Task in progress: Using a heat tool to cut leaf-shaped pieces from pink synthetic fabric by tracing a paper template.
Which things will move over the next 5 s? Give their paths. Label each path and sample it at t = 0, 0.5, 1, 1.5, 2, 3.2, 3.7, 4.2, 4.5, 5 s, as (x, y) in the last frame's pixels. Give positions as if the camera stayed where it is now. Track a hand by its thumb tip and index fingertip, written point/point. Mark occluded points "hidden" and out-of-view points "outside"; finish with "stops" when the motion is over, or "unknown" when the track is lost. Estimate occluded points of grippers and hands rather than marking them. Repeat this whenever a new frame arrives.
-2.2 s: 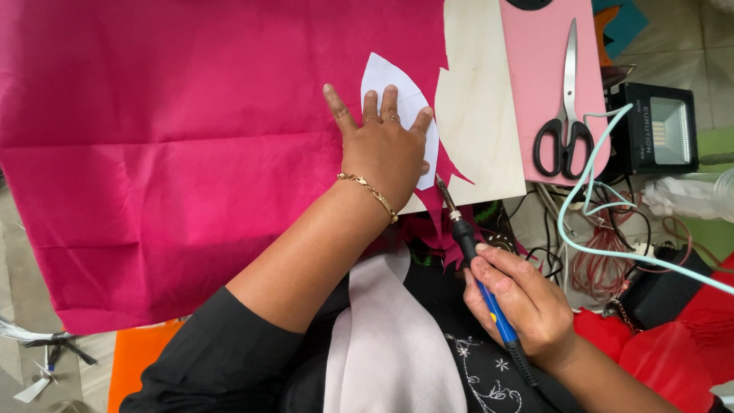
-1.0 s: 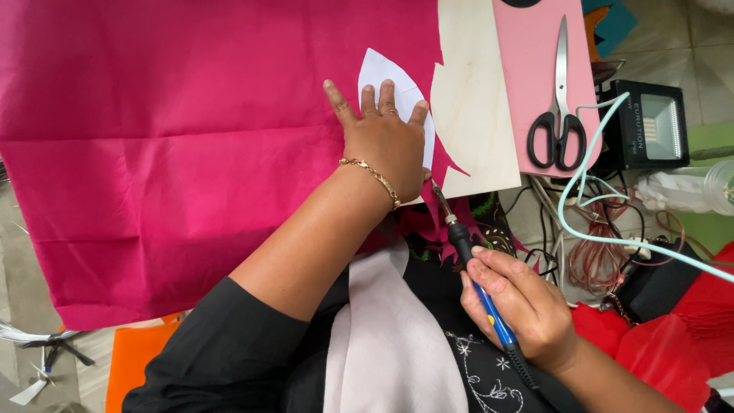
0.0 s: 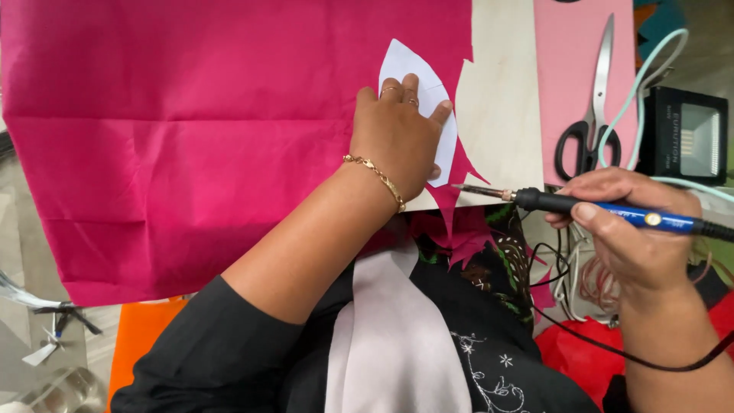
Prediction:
blue and black soldering iron: (585, 208) (564, 178) (562, 170) (566, 165) (569, 162) (597, 161) (569, 160) (565, 158) (567, 159) (587, 162)
right hand: (574, 211)/(576, 199) (556, 183)/(553, 169) (554, 175)/(552, 164) (557, 170)/(555, 159) (561, 168)/(559, 159) (589, 160)/(586, 164) (562, 166)/(560, 157) (557, 164)/(558, 160) (558, 163)/(560, 162) (581, 161)/(574, 154)

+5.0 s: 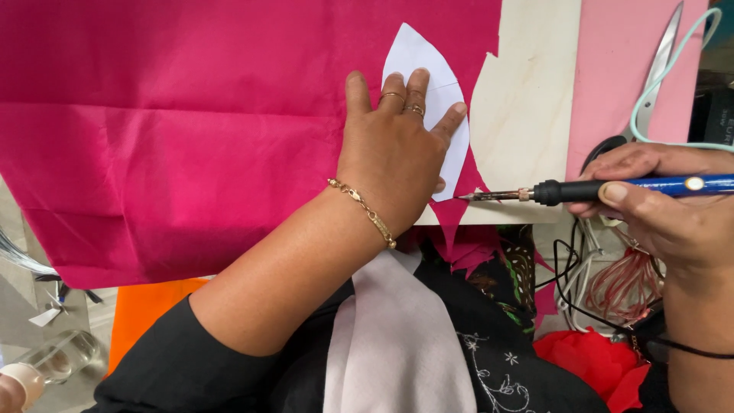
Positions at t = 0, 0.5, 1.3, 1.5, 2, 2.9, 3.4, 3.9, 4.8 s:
blue and black soldering iron: (614, 189) (685, 252) (584, 185) (616, 189) (574, 5) (668, 143) outside outside (351, 10)
jagged pink fabric scrap: (456, 206) (456, 206) (483, 217) (506, 214) (488, 226) stops
left hand: (441, 184)/(460, 107) (438, 185)/(458, 109) (439, 183)/(455, 106) (438, 183)/(455, 105) (436, 183)/(439, 92) (408, 114)/(412, 127) (496, 169)/(431, 86) (507, 196)/(433, 97) (502, 220)/(442, 123)
right hand: (607, 187)/(600, 177) (687, 271)/(704, 255) (476, 206)/(545, 181) (508, 207)/(574, 183) (458, 54)/(532, 15) (645, 127)/(665, 121) outside outside (330, 33)/(344, 29)

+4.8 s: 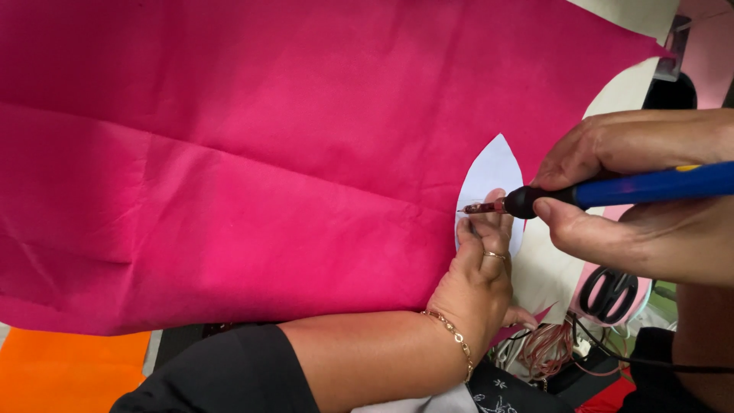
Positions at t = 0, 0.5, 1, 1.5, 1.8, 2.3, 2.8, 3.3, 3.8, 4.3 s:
blue and black soldering iron: (573, 196) (569, 197) (572, 194) (582, 176) (591, 164) (602, 148) (616, 133) (627, 126) (642, 119) (648, 115)
left hand: (536, 323)/(502, 224) (538, 322)/(497, 227) (538, 323)/(502, 225) (538, 319)/(511, 213) (545, 325)/(511, 215) (560, 316)/(513, 206) (565, 308)/(511, 202) (581, 306)/(520, 192) (588, 299)/(531, 183) (588, 283)/(532, 180)
right hand: (532, 197)/(555, 205) (530, 197)/(546, 201) (533, 188)/(549, 191) (538, 177)/(554, 181) (546, 165)/(565, 168) (557, 149)/(584, 148) (567, 140)/(597, 135) (583, 135)/(608, 134) (593, 127)/(619, 125) (606, 121)/(626, 120)

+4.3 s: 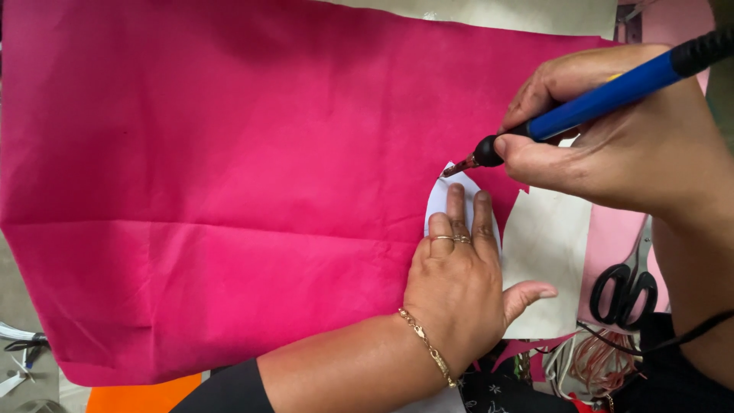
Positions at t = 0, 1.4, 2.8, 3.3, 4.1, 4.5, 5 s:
blue and black soldering iron: (532, 130) (542, 120) (548, 109) (554, 113) (579, 130) (706, 252) (522, 397)
left hand: (554, 290)/(479, 195) (535, 262)/(474, 187) (531, 261)/(473, 186) (531, 262)/(470, 186) (472, 236)/(464, 185) (453, 216)/(463, 224) (427, 179)/(437, 191)
right hand: (498, 141)/(514, 137) (509, 130)/(525, 128) (512, 119)/(527, 111) (513, 122)/(535, 114) (541, 135)/(560, 127) (697, 251)/(665, 231) (486, 360)/(513, 372)

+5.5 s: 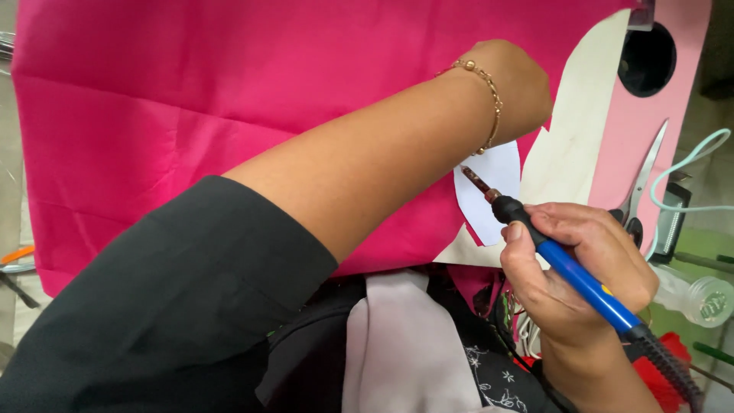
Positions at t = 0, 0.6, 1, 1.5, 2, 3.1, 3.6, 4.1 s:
blue and black soldering iron: (544, 247) (535, 229) (528, 218) (523, 214) (525, 222) (538, 235) (549, 240) (558, 247)
left hand: (479, 109)/(486, 120) (485, 119)/(495, 117) (492, 117)/(498, 119) (492, 125)/(502, 119) (493, 127)/(505, 123) (496, 125)/(499, 129) (489, 135)/(489, 144) (490, 141)/(493, 148)
right hand: (518, 216)/(540, 232) (510, 199)/(535, 218) (504, 189)/(527, 207) (500, 186)/(519, 198) (505, 196)/(520, 205) (510, 209)/(533, 223) (518, 215)/(540, 224) (525, 221)/(548, 232)

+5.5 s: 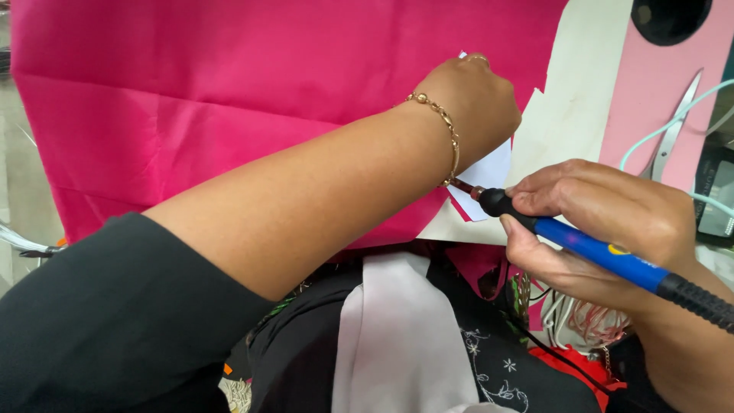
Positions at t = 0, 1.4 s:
left hand: (460, 139)/(471, 137) (440, 147)/(452, 140)
right hand: (498, 211)/(525, 215) (510, 228)/(537, 227)

